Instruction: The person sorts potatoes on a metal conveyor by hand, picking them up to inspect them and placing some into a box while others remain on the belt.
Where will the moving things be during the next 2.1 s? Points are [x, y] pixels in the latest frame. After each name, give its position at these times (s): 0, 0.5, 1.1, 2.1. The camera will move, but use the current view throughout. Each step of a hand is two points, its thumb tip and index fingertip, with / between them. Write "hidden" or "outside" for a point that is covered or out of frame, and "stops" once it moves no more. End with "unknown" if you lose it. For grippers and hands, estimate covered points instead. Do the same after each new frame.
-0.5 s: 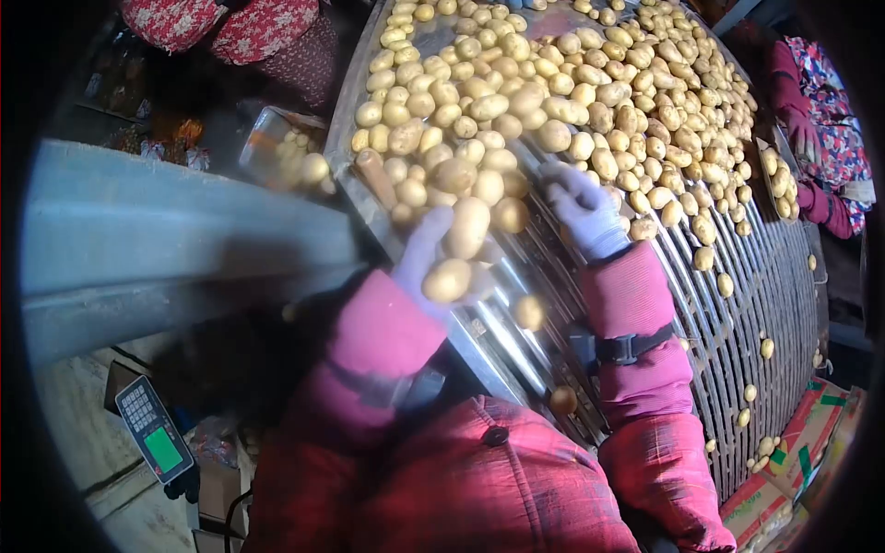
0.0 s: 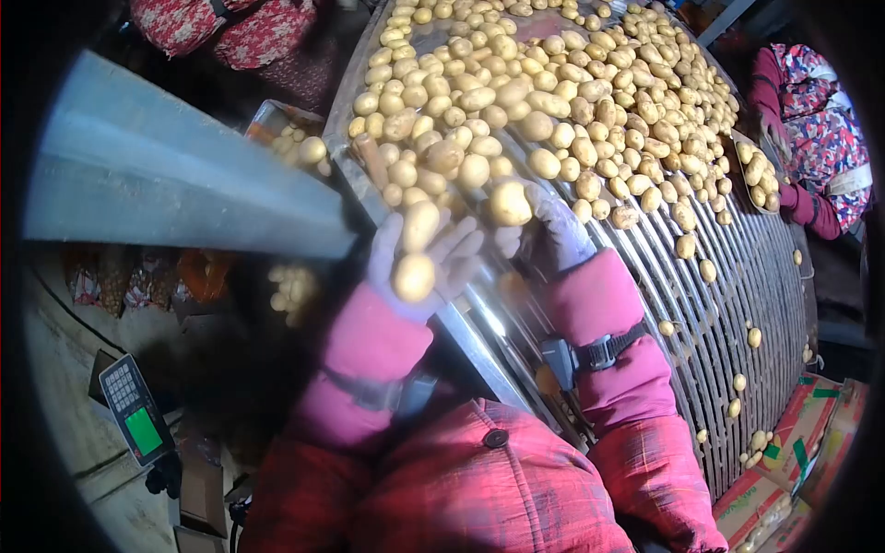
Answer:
pair of oval yellow potatoes: [416, 253] [337, 317] hidden hidden
round yellow potato: [510, 203] [367, 318] hidden hidden
reddish cardboard strip: hidden hidden [666, 519] [738, 530]
left hand: [388, 216]/[443, 213] [302, 280]/[352, 278] [331, 285]/[344, 275] [552, 384]/[576, 360]
right hand: [529, 181]/[502, 179] [568, 279]/[545, 262] [590, 416]/[591, 396] [751, 467]/[754, 439]

